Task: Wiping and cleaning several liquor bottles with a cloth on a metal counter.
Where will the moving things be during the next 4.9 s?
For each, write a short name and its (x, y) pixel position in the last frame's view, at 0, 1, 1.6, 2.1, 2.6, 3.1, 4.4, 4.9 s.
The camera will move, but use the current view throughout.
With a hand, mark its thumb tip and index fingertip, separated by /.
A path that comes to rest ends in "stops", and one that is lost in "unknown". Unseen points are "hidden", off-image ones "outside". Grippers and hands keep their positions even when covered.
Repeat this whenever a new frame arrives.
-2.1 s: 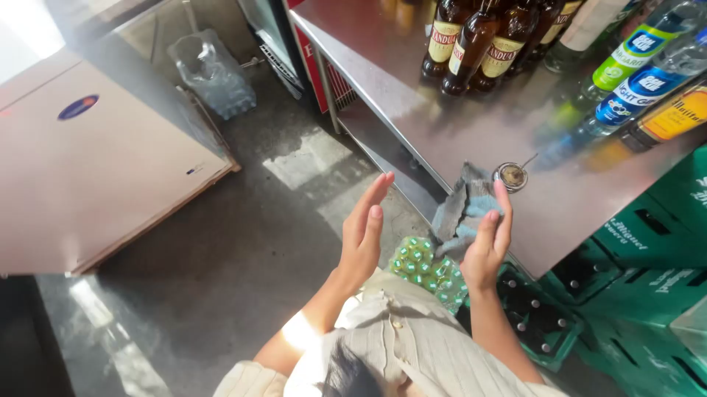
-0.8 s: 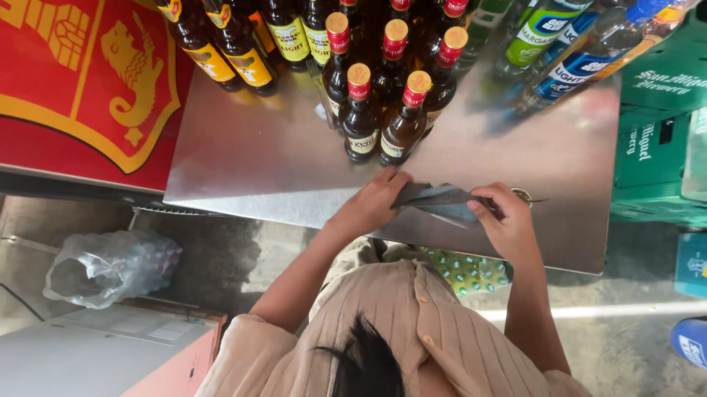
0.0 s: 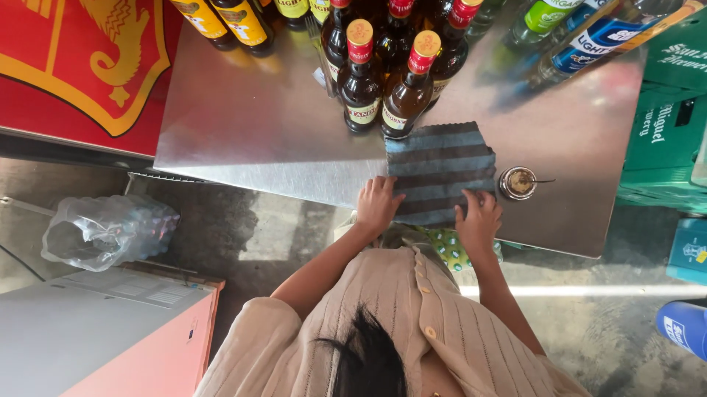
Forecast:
blue-grey striped cloth: (440, 171) (447, 181) (446, 178) (460, 154) (468, 187) (475, 201) (432, 164) (425, 181)
brown Tanduay rum bottle: (408, 94) (408, 94) (408, 94) (408, 94) (408, 94) (413, 93) (394, 182) (389, 181)
left hand: (401, 197)/(394, 179) (385, 169)/(385, 162) (393, 145)/(389, 139) (462, 188)/(467, 162) (430, 101)/(413, 74) (439, 56)/(427, 57) (381, 180)/(377, 189) (369, 174)/(367, 182)
right hand: (457, 210)/(465, 192) (501, 186)/(507, 182) (507, 168)/(509, 170) (475, 181)/(475, 168) (469, 215)/(480, 167) (504, 200)/(486, 180) (448, 150)/(428, 142) (418, 215)/(432, 177)

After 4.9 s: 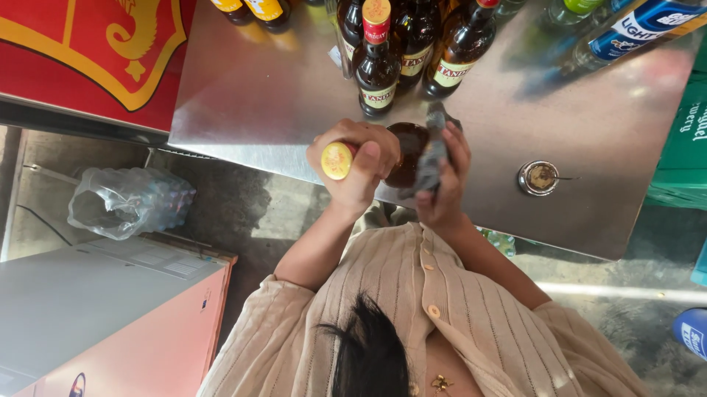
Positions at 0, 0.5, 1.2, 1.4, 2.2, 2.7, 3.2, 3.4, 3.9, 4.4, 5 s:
blue-grey striped cloth: (432, 158) (469, 142) (460, 152) (452, 175) (447, 145) (428, 154) (461, 132) (466, 147) (440, 150) (434, 143) (448, 140)
brown Tanduay rum bottle: (395, 157) (400, 157) (405, 163) (411, 161) (404, 161) (396, 161) (406, 166) (394, 164) (418, 173) (397, 150) (404, 156)
left hand: (371, 143)/(370, 152) (343, 164)/(344, 175) (384, 182)/(373, 174) (401, 159)/(379, 165) (379, 147)/(373, 162) (383, 150)/(379, 165) (377, 180)/(372, 189) (324, 153)/(330, 173) (429, 210)/(401, 198) (375, 124)/(371, 141) (379, 146)/(372, 164)
right hand: (423, 192)/(440, 154) (496, 127)/(452, 118) (470, 133)/(444, 133) (448, 141)/(424, 148) (455, 170)/(446, 127) (402, 198)/(426, 152) (481, 132)/(452, 122) (480, 149)/(454, 144) (454, 139)/(427, 141) (429, 168)/(435, 115) (396, 185)/(444, 118)

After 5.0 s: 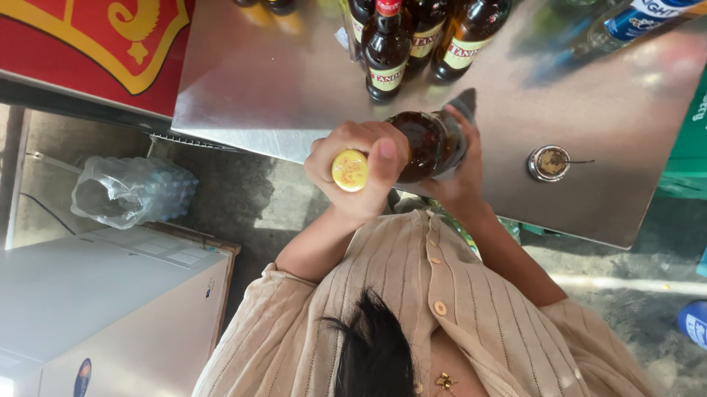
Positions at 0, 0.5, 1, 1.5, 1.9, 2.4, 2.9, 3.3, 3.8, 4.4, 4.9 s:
blue-grey striped cloth: (455, 132) (451, 120) (466, 156) (495, 162) (504, 154) (529, 140) (467, 118) (449, 116) (473, 94) (488, 94) (472, 117)
brown Tanduay rum bottle: (411, 149) (410, 160) (413, 142) (430, 129) (453, 126) (461, 109) (442, 116) (446, 117) (441, 123) (446, 119) (451, 122)
left hand: (387, 139)/(379, 158) (399, 158)/(388, 174) (393, 105)/(390, 125) (455, 105)/(443, 117) (491, 110)/(480, 120) (505, 102)/(482, 102) (443, 137)/(447, 84) (432, 153)/(438, 93) (449, 153)/(449, 95) (437, 156)/(448, 97) (443, 156)/(445, 91)
right hand: (400, 178)/(452, 109) (475, 124)/(444, 120) (467, 140)/(455, 149) (509, 158)/(502, 152) (545, 159)/(519, 131) (569, 154)/(540, 121) (449, 146)/(476, 74) (441, 104)/(486, 84) (446, 105)/(461, 64) (475, 116)/(505, 52) (446, 108)/(473, 84)

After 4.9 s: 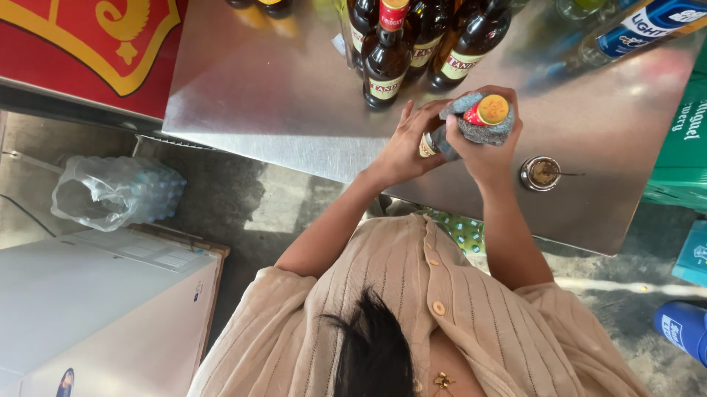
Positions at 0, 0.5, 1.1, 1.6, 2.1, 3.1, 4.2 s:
blue-grey striped cloth: (475, 127) (496, 111) (495, 136) (539, 115) (597, 106) (657, 176) (440, 147)
brown Tanduay rum bottle: (453, 130) (448, 135) (456, 134) (489, 127) (539, 119) (576, 118) (576, 118)
brown Tanduay rum bottle: (386, 61) (386, 61) (386, 61) (386, 61) (386, 61) (382, 63) (407, 141)
left hand: (445, 163)/(449, 101) (453, 165)/(449, 107) (449, 166)/(451, 108) (440, 144)/(427, 104) (381, 63)/(370, 43) outside (394, 113)/(389, 129)
right hand: (450, 118)/(477, 95) (479, 126)/(471, 120) (451, 138)/(482, 96) (520, 94)/(555, 80) (579, 82)/(624, 67) outside (473, 145)/(433, 106)

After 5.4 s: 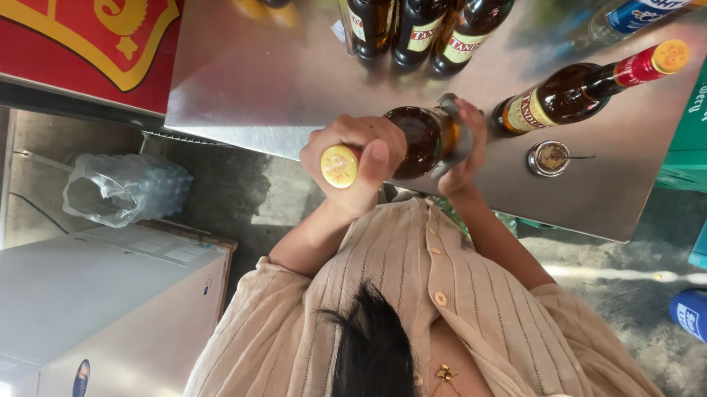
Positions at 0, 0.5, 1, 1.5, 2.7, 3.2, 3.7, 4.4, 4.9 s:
blue-grey striped cloth: (457, 138) (466, 129) (477, 129) (450, 161) (417, 149) (465, 142) (486, 137) (447, 151) (419, 156)
brown Tanduay rum bottle: (404, 143) (399, 142) (400, 135) (406, 154) (388, 138) (404, 144) (408, 142) (408, 151) (395, 133)
left hand: (381, 140)/(373, 153) (363, 129)/(359, 143) (333, 138)/(338, 151) (402, 162)/(374, 165) (359, 132)/(358, 147) (350, 168)/(345, 181) (341, 159)/(343, 174) (406, 134)/(391, 150) (364, 116)/(359, 134)
right hand: (459, 161)/(460, 110) (474, 126)/(464, 125) (501, 109)/(460, 82) (443, 123)/(417, 138) (381, 181)/(410, 153) (483, 119)/(447, 108) (509, 126)/(474, 101) (466, 124)/(435, 128) (395, 186)/(412, 151)

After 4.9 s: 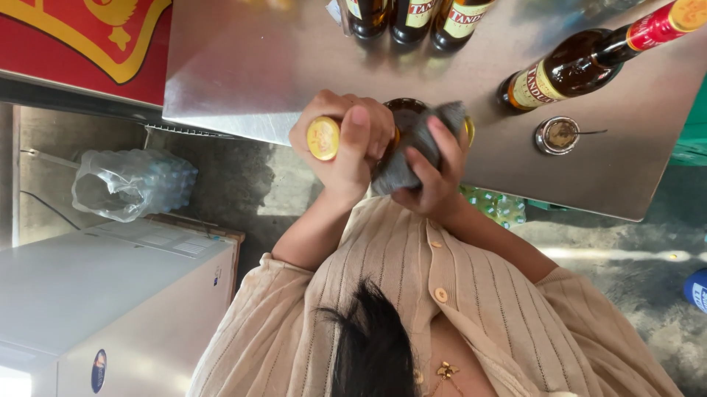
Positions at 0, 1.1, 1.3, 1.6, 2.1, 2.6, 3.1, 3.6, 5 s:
blue-grey striped cloth: (420, 149) (462, 119) (450, 121) (479, 134) (498, 150) (505, 151) (527, 118) (502, 71) (492, 109)
brown Tanduay rum bottle: (392, 127) (393, 125) (397, 121) (430, 116) (439, 113) (452, 109) (458, 98) (443, 108) (451, 109)
left hand: (358, 110)/(355, 128) (345, 117)/(345, 133) (371, 103)/(369, 116) (422, 87)/(414, 96) (475, 89)/(460, 101) (486, 89)/(474, 98) (491, 101)/(482, 80) (451, 147)/(415, 45) (460, 141)/(455, 78)
right hand: (395, 180)/(412, 144) (486, 106)/(445, 92) (463, 100)/(441, 104) (478, 126)/(473, 133) (549, 143)/(493, 127) (549, 140)/(517, 118) (577, 121)/(540, 73) (590, 35)/(487, 13) (449, 91)/(471, 70)

